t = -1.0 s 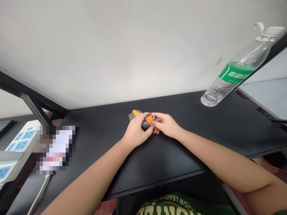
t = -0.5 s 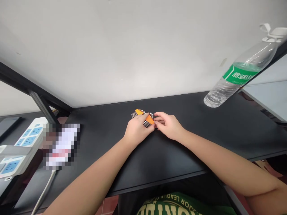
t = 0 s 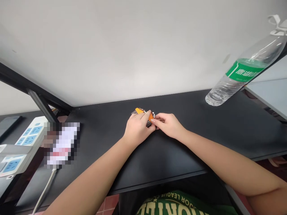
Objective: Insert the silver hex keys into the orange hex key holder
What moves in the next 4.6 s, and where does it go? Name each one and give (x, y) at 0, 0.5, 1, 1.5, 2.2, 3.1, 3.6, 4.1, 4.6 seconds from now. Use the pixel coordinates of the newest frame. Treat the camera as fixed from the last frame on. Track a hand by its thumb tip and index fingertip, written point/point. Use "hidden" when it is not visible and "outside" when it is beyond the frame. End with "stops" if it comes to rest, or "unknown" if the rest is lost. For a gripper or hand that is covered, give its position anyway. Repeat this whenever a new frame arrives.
orange hex key holder: (151, 118) (153, 122) (153, 122) (155, 123) (155, 124) (155, 123) (153, 123) stops
left hand: (151, 121)/(151, 112) (153, 123)/(154, 117) (153, 124)/(153, 119) (155, 126)/(156, 122) (156, 126)/(156, 122) (155, 126)/(157, 119) (154, 128)/(155, 120) stops
right hand: (153, 120)/(154, 123) (153, 119)/(162, 126) (153, 120)/(157, 120) (157, 119)/(157, 120) (154, 119)/(154, 117) (159, 118)/(157, 117) (163, 118)/(161, 117) (167, 116)/(166, 115) (166, 114)/(164, 113)

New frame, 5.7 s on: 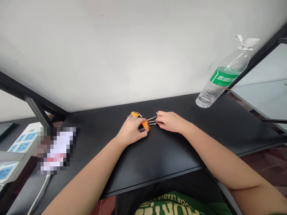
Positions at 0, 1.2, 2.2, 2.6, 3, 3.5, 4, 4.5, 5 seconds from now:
right hand: (160, 122)/(160, 125) (160, 119)/(159, 121) (149, 127)/(149, 125) (150, 127)/(148, 123) (150, 123)/(150, 124) (154, 119)/(155, 118) (159, 120)/(160, 119) (165, 121)/(162, 119) (163, 119)/(162, 120)

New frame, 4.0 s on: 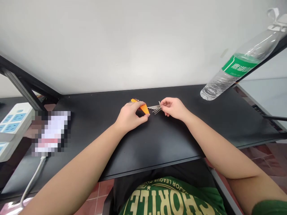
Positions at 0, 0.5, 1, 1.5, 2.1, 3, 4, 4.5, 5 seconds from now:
large silver hex key: (154, 106) (154, 106) (154, 106) (154, 106) (154, 106) (154, 106) (149, 99) (150, 102) (151, 105)
left hand: (146, 115)/(145, 106) (147, 115)/(146, 107) (148, 116)/(147, 108) (148, 116)/(147, 108) (148, 116)/(147, 108) (148, 116)/(147, 108) (145, 112)/(143, 100) (145, 113)/(144, 102) (148, 118)/(149, 107)
right hand: (160, 109)/(161, 108) (166, 111)/(163, 109) (164, 109)/(163, 110) (166, 107)/(166, 109) (166, 111)/(162, 109) (163, 108)/(157, 106) (156, 102)/(155, 104) (158, 103)/(157, 107) (158, 104)/(155, 110)

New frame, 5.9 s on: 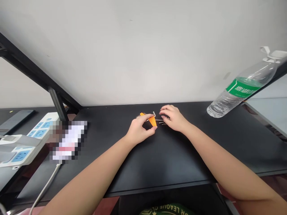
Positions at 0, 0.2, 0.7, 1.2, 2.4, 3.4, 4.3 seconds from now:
right hand: (162, 117)/(158, 115) (163, 118)/(163, 120) (163, 119)/(163, 119) (165, 117)/(160, 120) (169, 120)/(169, 122) (169, 125)/(170, 128) (166, 122)/(166, 125)

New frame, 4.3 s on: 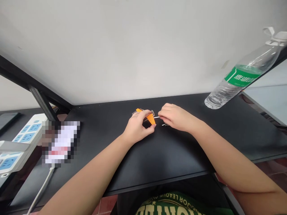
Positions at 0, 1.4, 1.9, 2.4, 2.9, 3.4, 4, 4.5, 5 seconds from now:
silver hex key: (157, 117) (140, 122) (144, 123) stops
silver hex key: (164, 124) (164, 124) (164, 124) (164, 124) (167, 127) (161, 127) (157, 118) stops
left hand: (153, 125)/(152, 113) (152, 126)/(148, 117) stops

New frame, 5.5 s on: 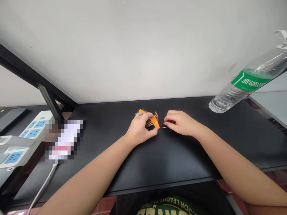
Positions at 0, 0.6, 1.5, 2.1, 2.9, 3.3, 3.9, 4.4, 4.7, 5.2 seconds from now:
thin silver hex key: (165, 127) (164, 122) (164, 125) (165, 125) (162, 121) (160, 123) hidden hidden hidden hidden
small silver hex key: hidden hidden hidden hidden hidden hidden (179, 131) (175, 130) (174, 131) (171, 129)
left hand: (156, 127)/(153, 118) (155, 126)/(153, 117) (158, 129)/(160, 121) (159, 129)/(159, 120) (157, 126)/(156, 117) stops
right hand: (166, 123)/(167, 126) (169, 123)/(169, 125) (164, 125)/(168, 124) (161, 119)/(166, 121) (163, 116)/(168, 125) (159, 122)/(163, 129) (173, 122)/(176, 124) (181, 130)/(182, 133) (182, 132)/(183, 134) (177, 129)/(177, 132)

